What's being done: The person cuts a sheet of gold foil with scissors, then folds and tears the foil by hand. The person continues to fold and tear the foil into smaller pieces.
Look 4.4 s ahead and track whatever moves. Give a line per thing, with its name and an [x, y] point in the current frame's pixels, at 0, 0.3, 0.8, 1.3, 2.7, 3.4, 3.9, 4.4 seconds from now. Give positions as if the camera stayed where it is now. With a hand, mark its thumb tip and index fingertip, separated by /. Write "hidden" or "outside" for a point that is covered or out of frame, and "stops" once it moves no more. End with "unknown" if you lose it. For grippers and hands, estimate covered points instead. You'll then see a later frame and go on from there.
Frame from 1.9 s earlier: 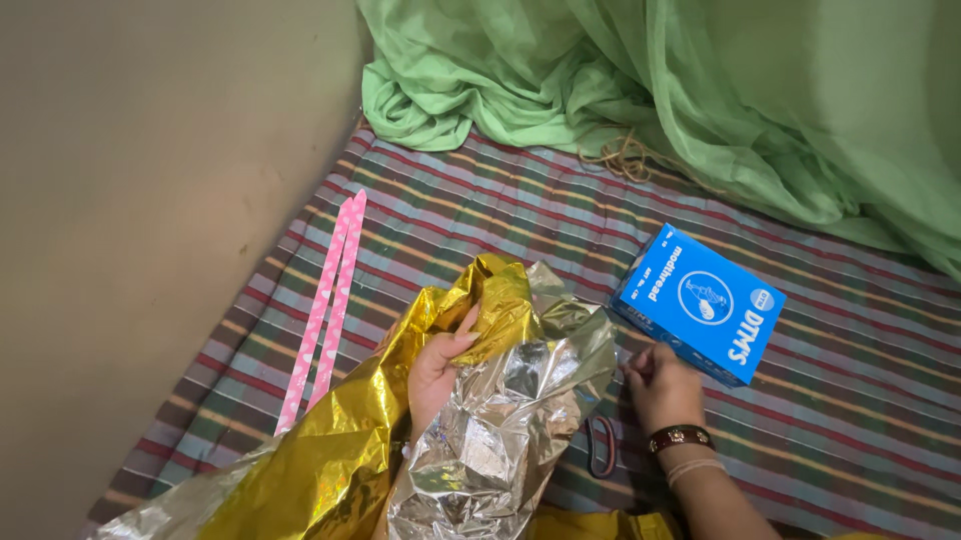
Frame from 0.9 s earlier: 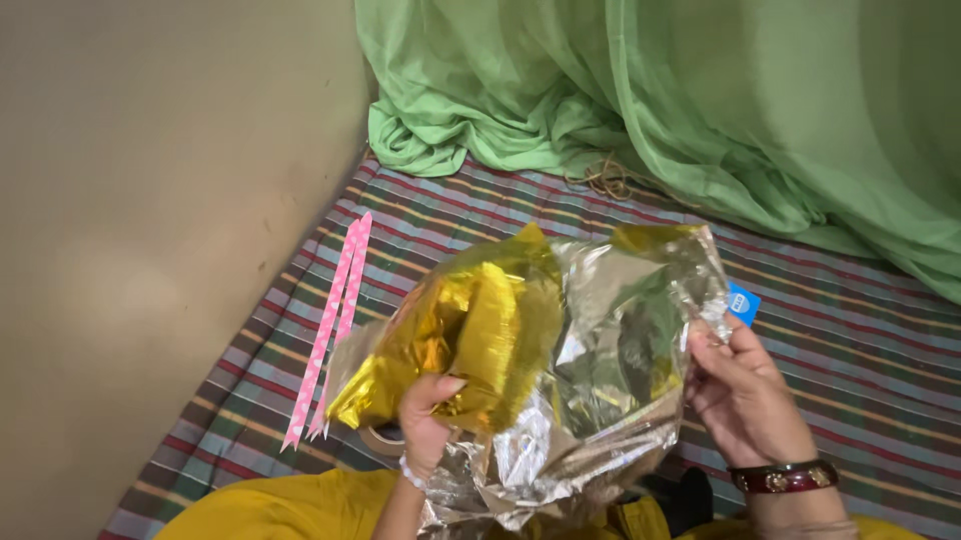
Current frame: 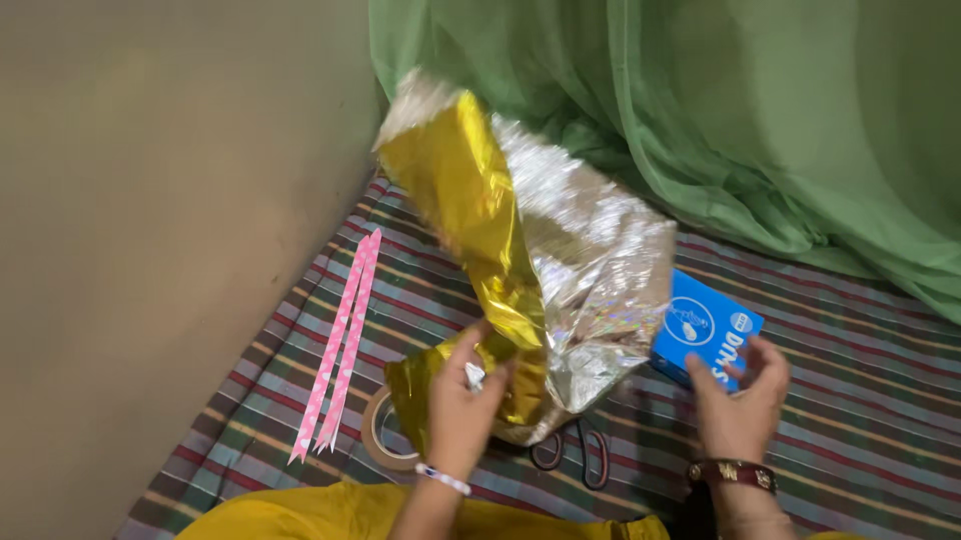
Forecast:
gold foil sheet with silver back: [533, 278] [499, 355] [650, 290] [625, 316] [589, 278] [585, 270] [577, 276] [559, 274]
left hand: [516, 363]/[485, 320] [582, 451]/[582, 404] [522, 384]/[461, 331] [456, 360]/[436, 339] [377, 352]/[357, 299] [339, 365]/[348, 327] [349, 375]/[326, 311] [336, 369]/[313, 297]
right hand: [685, 362]/[725, 341] [557, 362]/[565, 323] [782, 327]/[770, 314] [787, 362]/[802, 379] [801, 318]/[793, 323] [771, 362]/[772, 367] [783, 352]/[768, 334] [786, 347]/[777, 333]

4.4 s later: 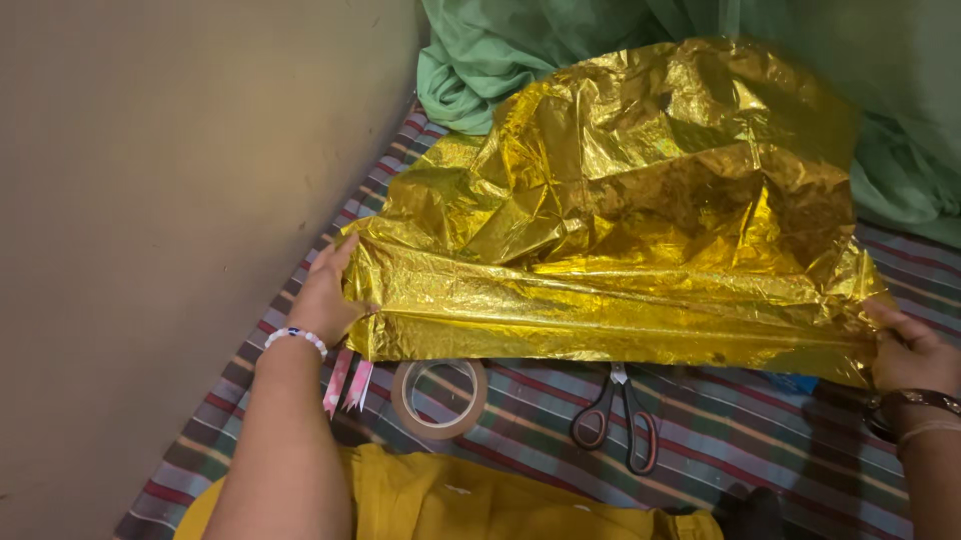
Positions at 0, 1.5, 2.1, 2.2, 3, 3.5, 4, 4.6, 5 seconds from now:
gold foil sheet with silver back: [623, 225] [627, 223] [605, 218] [601, 218] [586, 203] [575, 213] [571, 217] [562, 218] [555, 218]
left hand: [376, 310]/[354, 233] [539, 387]/[555, 289] [522, 376]/[544, 290] [521, 373]/[541, 288] [546, 351]/[587, 267] [587, 381]/[588, 322] [603, 368]/[574, 312] [589, 376]/[600, 308] [592, 362]/[621, 323]
right hand: [880, 325]/[871, 308] [839, 361]/[867, 293] [839, 355]/[849, 315] [844, 351]/[850, 316] [851, 344]/[847, 302] [839, 358]/[841, 307] [805, 385]/[840, 307] [826, 374]/[849, 328] [837, 374]/[836, 355]

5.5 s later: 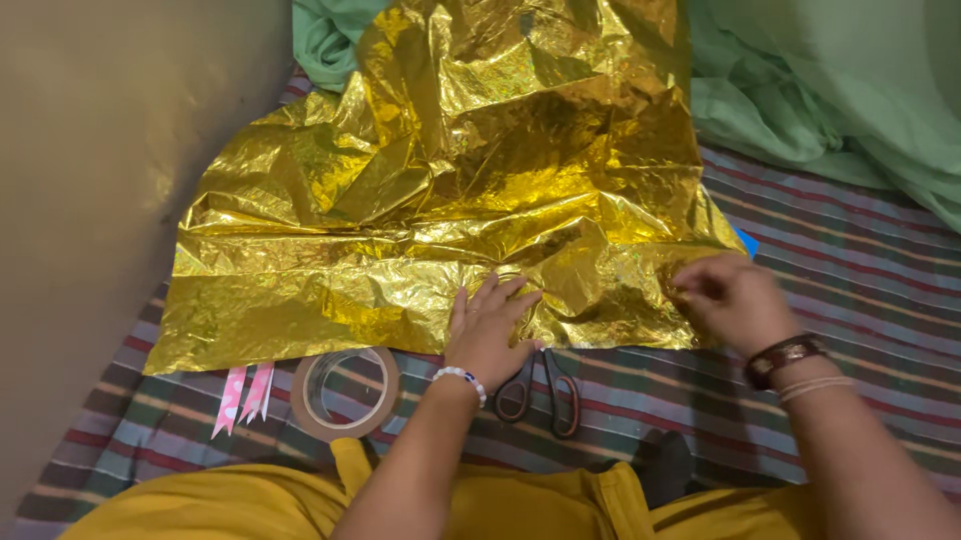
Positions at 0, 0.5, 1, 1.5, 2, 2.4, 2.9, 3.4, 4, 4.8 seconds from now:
gold foil sheet with silver back: [473, 195] [465, 197] [465, 200] [463, 195] [469, 199] [470, 197] [466, 195] [485, 211] [492, 184] [481, 155]
left hand: [541, 345]/[539, 291] [541, 340]/[546, 295] [548, 339]/[547, 299] [550, 342]/[548, 298] [547, 348]/[557, 316] [550, 345]/[560, 317] [549, 363]/[551, 331] [571, 327]/[578, 328] [628, 341]/[640, 335] [634, 366]/[627, 341]
right hand: [688, 301]/[676, 284] [607, 326]/[607, 315] [564, 355]/[565, 343] [575, 339]/[581, 335] [572, 348]/[568, 331] [574, 352]/[569, 337] [574, 340]/[575, 332] [625, 316]/[612, 307] [686, 346]/[671, 306] [671, 364]/[682, 318]

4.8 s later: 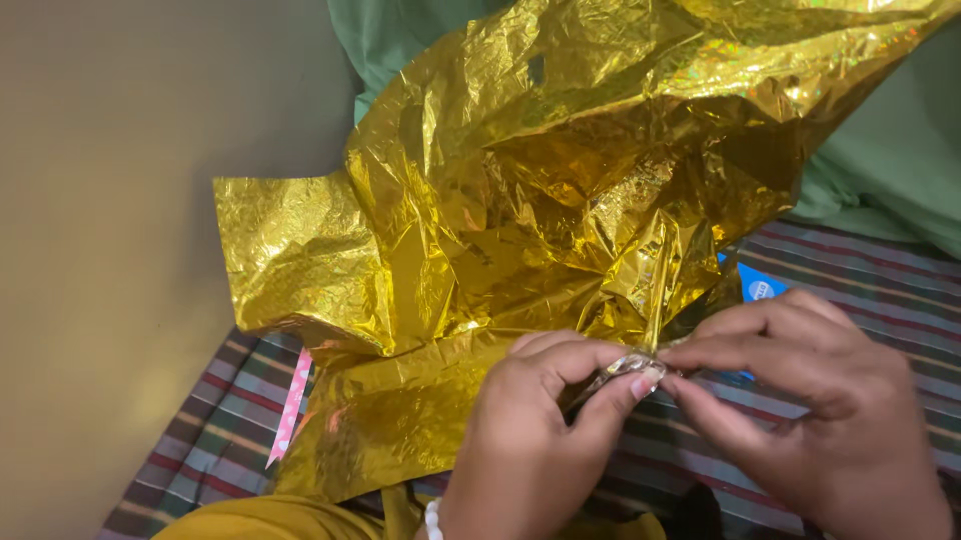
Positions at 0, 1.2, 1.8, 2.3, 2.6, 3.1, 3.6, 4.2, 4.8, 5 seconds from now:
gold foil sheet with silver back: [518, 225] [506, 257] [514, 280] [529, 283] [552, 270] [560, 293] [570, 278] [554, 273] [545, 302] [546, 294]
left hand: [642, 384]/[636, 366] [641, 404]/[641, 401] [632, 424]/[637, 408] [628, 439]/[641, 418] [627, 421]/[610, 415] [628, 432]/[610, 418] [553, 402]/[545, 387] [614, 441]/[608, 417] [615, 467]/[628, 456] [625, 502]/[640, 479]
right hand: [678, 390]/[682, 348] [652, 386]/[665, 365] [667, 388]/[674, 378] [677, 381]/[683, 362] [673, 391]/[670, 382] [662, 396]/[639, 408] [705, 357]/[674, 372] [673, 447]/[660, 414] [661, 423]/[643, 450] [656, 432]/[636, 452]

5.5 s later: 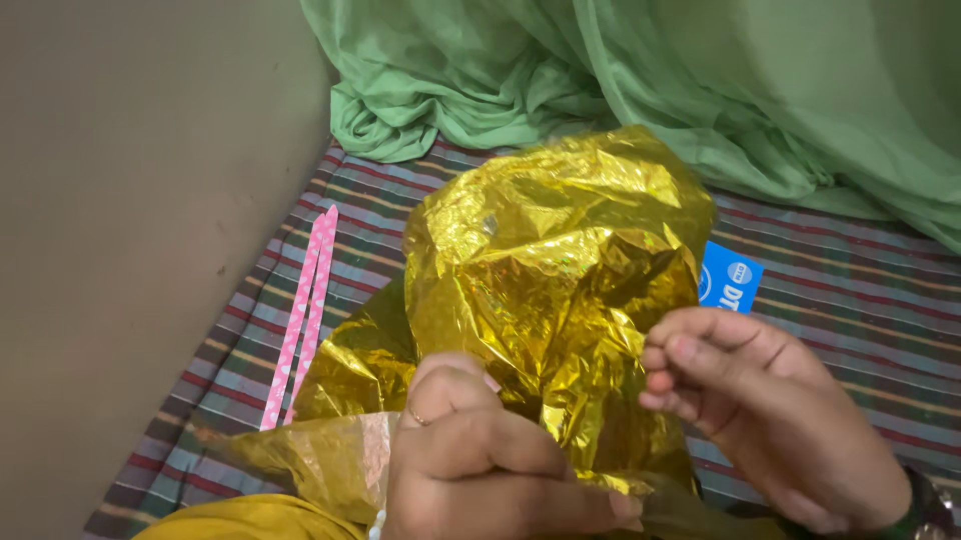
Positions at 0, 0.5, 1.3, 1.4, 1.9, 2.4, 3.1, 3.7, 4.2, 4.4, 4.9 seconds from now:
gold foil sheet with silver back: [533, 300] [534, 308] [402, 335] [409, 335] [403, 326] [389, 324] [423, 268] [357, 282] [378, 278] [377, 276] [417, 264]
left hand: [611, 524]/[638, 508] [594, 516]/[628, 492] [588, 450]/[605, 440] [586, 448]/[608, 437] [594, 447]/[614, 437] [552, 406]/[566, 401] [553, 398]/[578, 392] [586, 415]/[591, 398] [592, 419]/[593, 410] [597, 424]/[598, 418] [588, 425]/[599, 391]
right hand: [700, 347]/[668, 350] [673, 430]/[667, 435] [644, 412]/[615, 408] [651, 412]/[623, 405] [637, 422]/[626, 409] [615, 410]/[587, 374] [649, 403]/[607, 384] [670, 406]/[656, 384] [633, 438]/[633, 391] [638, 424]/[634, 394] [639, 414]/[628, 426]

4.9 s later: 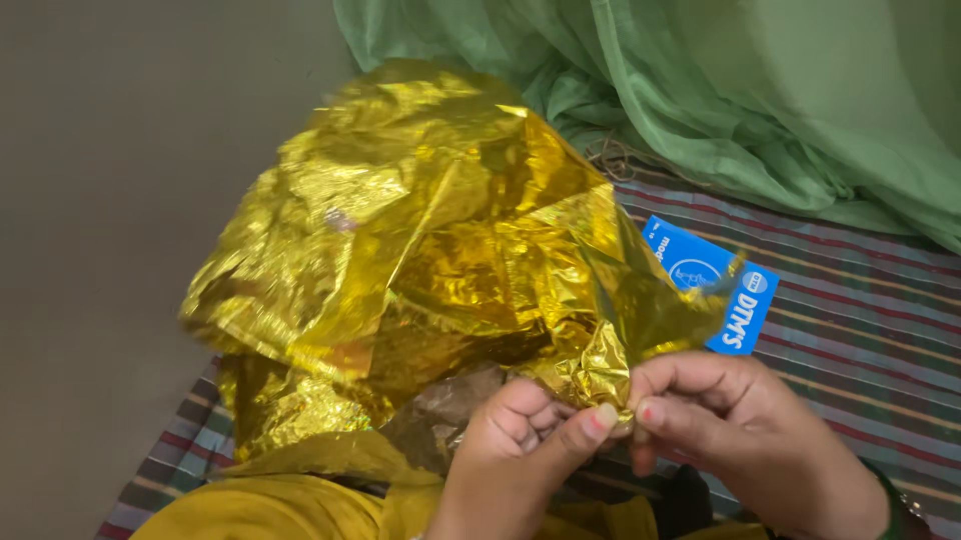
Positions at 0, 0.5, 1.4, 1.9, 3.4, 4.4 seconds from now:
gold foil sheet with silver back: [435, 262] [558, 232] [440, 282] [395, 279] [463, 276] [456, 268]
left hand: [597, 421]/[608, 390] [590, 435]/[602, 407] [552, 379]/[574, 380] [481, 365]/[498, 373] [588, 408]/[592, 382] [594, 406]/[604, 403]
right hand: [648, 414]/[637, 426] [682, 365]/[656, 358] [677, 364]/[668, 345] [681, 314]/[672, 309] [636, 427]/[637, 401] [616, 446]/[627, 405]

